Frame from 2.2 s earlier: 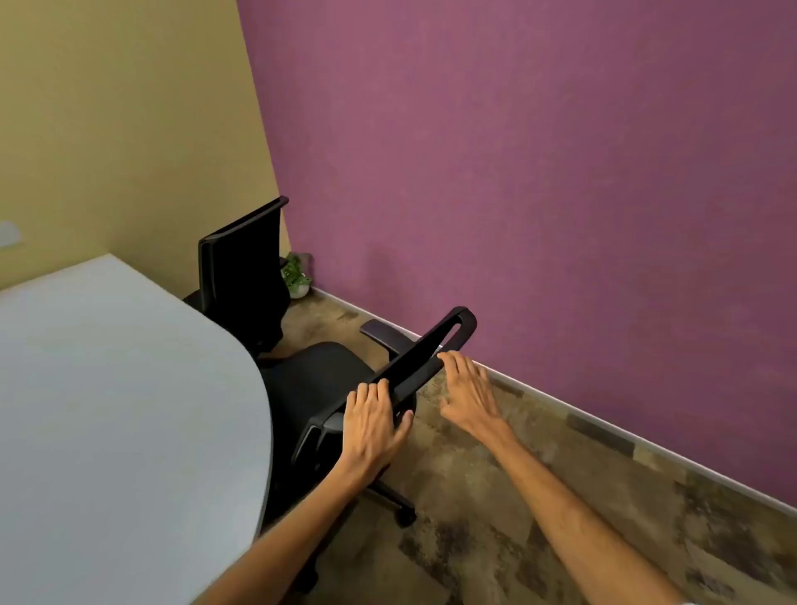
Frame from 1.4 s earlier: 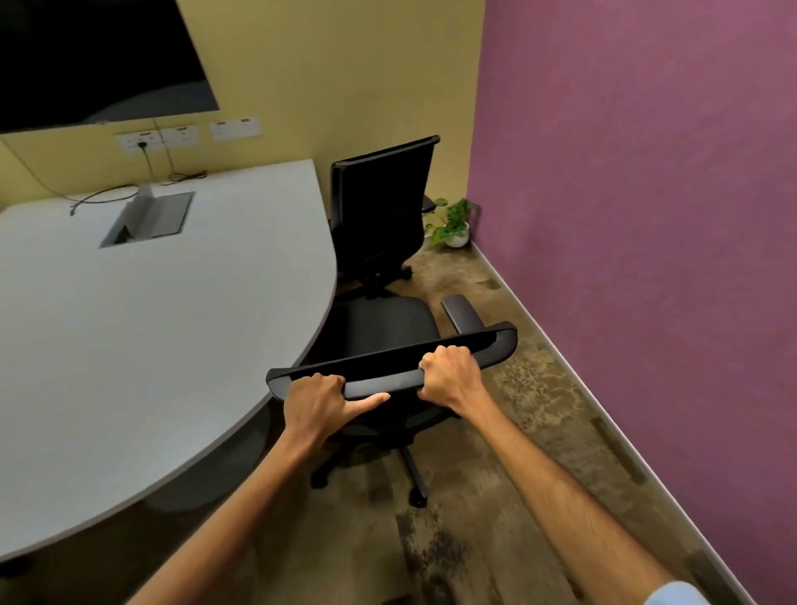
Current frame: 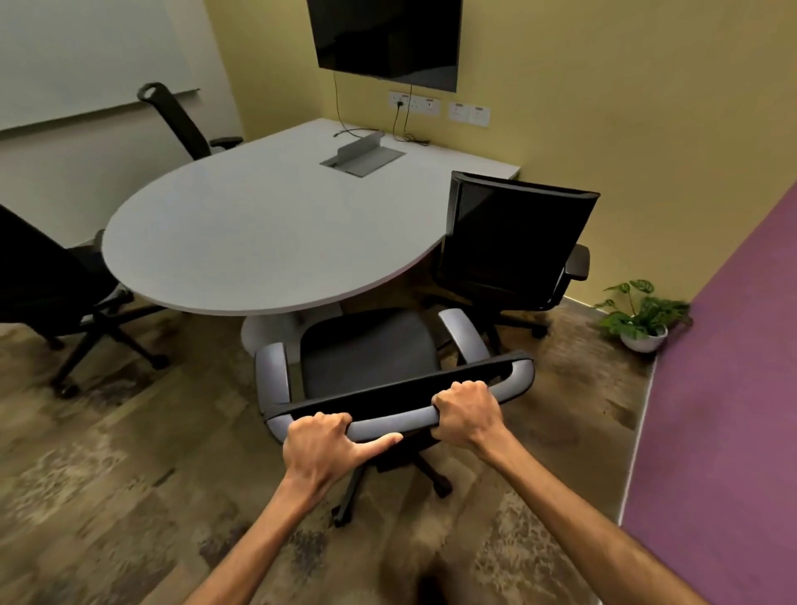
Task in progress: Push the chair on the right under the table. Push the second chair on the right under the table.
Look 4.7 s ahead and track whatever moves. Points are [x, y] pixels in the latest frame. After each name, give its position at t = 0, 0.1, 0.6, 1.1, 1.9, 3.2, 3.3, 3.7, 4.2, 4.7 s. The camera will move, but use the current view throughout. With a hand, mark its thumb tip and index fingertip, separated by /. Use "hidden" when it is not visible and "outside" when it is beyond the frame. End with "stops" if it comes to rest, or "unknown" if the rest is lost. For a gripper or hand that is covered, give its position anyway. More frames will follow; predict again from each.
black office chair: [389, 397] [390, 392] [391, 371] [386, 371] [367, 327] [355, 319] [354, 318] [348, 320] [353, 316] [360, 313]
left hand: [396, 440]/[337, 454] [408, 427]/[350, 443] [426, 377]/[369, 393] [421, 356]/[373, 376] [385, 277]/[348, 292] [367, 246]/[335, 262] [368, 245]/[336, 262] [367, 250]/[334, 267] [393, 222]/[369, 224] [485, 185]/[475, 177]
right hand: [444, 436]/[451, 424] [453, 430]/[459, 416] [455, 375]/[462, 367] [450, 361]/[458, 351] [405, 276]/[407, 273] [384, 244]/[391, 243] [384, 244]/[392, 244] [385, 247]/[390, 246] [401, 246]/[402, 225] [506, 173]/[521, 166]

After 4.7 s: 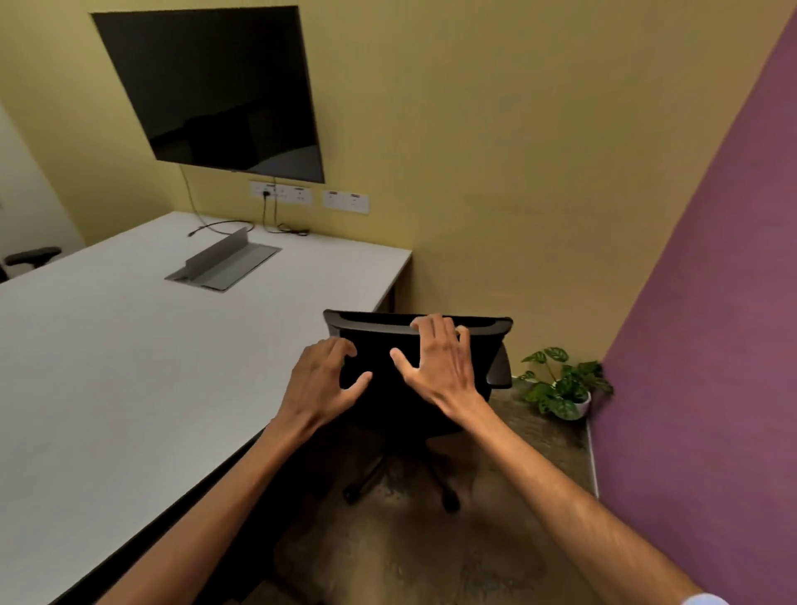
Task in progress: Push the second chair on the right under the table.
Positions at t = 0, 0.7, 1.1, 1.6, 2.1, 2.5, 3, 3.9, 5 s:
black office chair: [411, 380] [411, 376] [411, 376] [421, 380] [447, 364] [463, 354] [466, 315] [437, 284] [439, 259]
left hand: [368, 374]/[352, 358] [421, 332]/[389, 334] [421, 329]/[398, 339] [456, 324]/[441, 341] [488, 328]/[483, 328] [518, 322]/[513, 326] [507, 291]/[505, 292] [443, 263]/[442, 267] [432, 246]/[423, 257]
right hand: [396, 350]/[416, 331] [437, 337]/[449, 336] [460, 330]/[464, 334] [499, 321]/[493, 320] [530, 302]/[524, 305] [539, 298]/[539, 299] [521, 263]/[517, 263] [459, 246]/[459, 246] [437, 240]/[436, 240]

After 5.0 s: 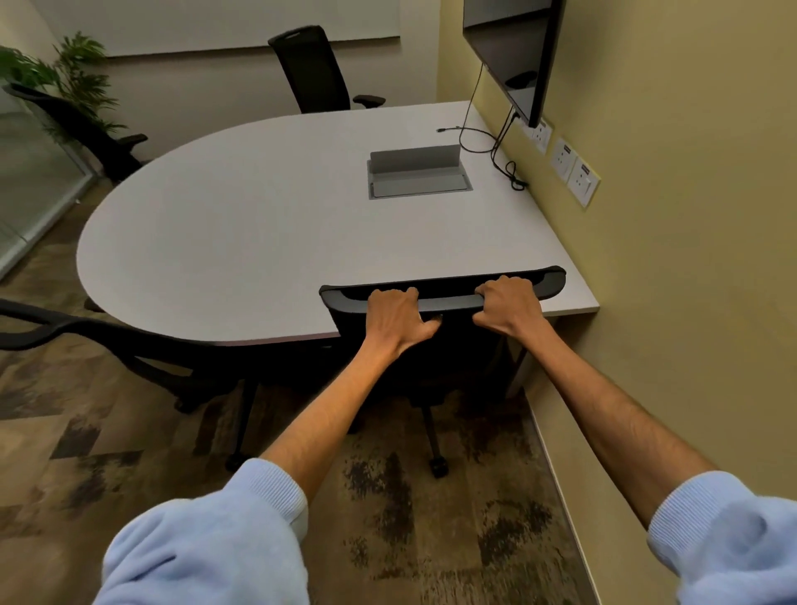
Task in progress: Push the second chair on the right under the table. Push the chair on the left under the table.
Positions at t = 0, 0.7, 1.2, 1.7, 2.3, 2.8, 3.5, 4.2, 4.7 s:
black office chair: [436, 343] [416, 317] stops
left hand: [442, 316]/[407, 318] [117, 359]/[19, 323] outside outside outside outside outside outside outside
right hand: [479, 315]/[492, 314] [203, 306]/[232, 240] outside outside outside outside outside outside outside

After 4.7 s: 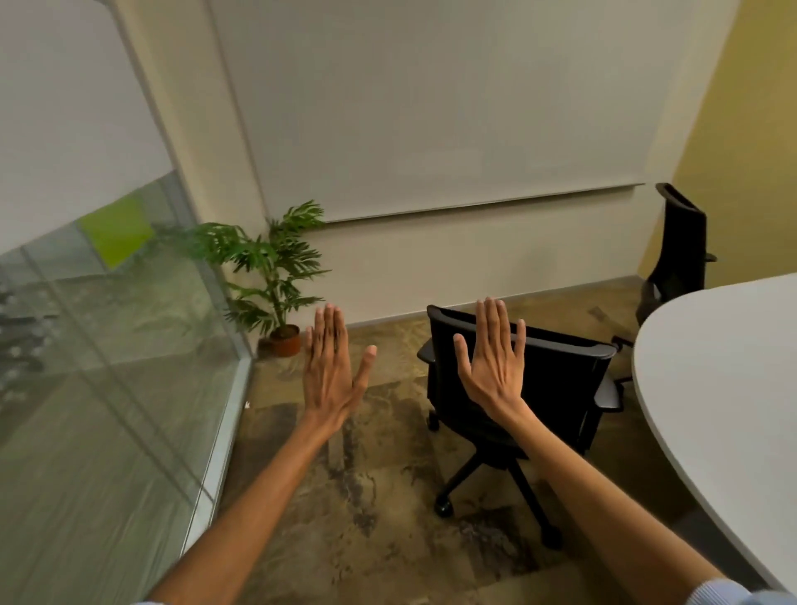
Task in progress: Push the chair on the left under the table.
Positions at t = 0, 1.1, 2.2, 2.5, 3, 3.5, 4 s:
black office chair: [517, 393] [508, 382] [498, 349] [497, 342] [508, 333] [543, 331] [575, 334]
left hand: [368, 347]/[334, 310] [465, 330]/[450, 323] [444, 265]/[442, 263] [452, 252]/[454, 252] [478, 248]/[481, 245] [521, 235]/[526, 238] [564, 242]/[569, 241]
right hand: [461, 339]/[487, 304] [515, 321]/[518, 340] [462, 276]/[451, 287] [462, 263]/[452, 274] [479, 250]/[465, 257] [518, 246]/[502, 247] [559, 246]/[542, 247]

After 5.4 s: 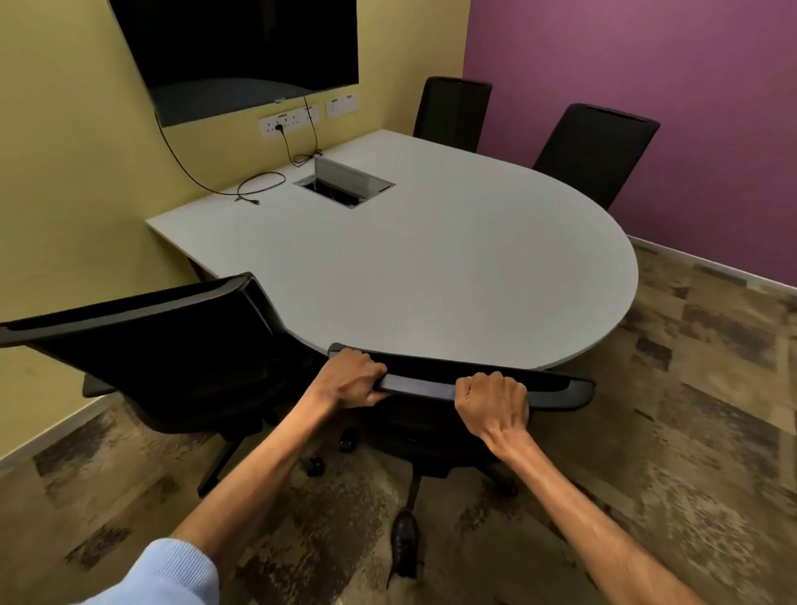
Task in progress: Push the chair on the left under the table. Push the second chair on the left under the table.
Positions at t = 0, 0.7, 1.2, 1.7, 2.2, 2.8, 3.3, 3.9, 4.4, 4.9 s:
black office chair: [442, 412] [440, 398] [448, 405] hidden hidden hidden [325, 385] stops
black office chair: [181, 368] [181, 368] [181, 368] [208, 360] [226, 366] [236, 372] [227, 365] [211, 343] [217, 319] [227, 303]
left hand: [388, 390]/[369, 382] [386, 356]/[367, 351] [383, 378]/[368, 341] [102, 334]/[37, 303] [107, 332]/[69, 313] [59, 320]/[43, 337] [23, 307]/[41, 303] [19, 263]/[30, 259] [38, 224]/[35, 228] [77, 206]/[83, 205]
right hand: [472, 378]/[484, 409] [462, 346]/[469, 376] [454, 345]/[457, 373] [144, 305]/[162, 273] [129, 327]/[157, 297] [129, 314]/[144, 318] [83, 310]/[99, 311] [48, 271]/[63, 274] [51, 239]/[70, 241] [75, 218]/[80, 223]

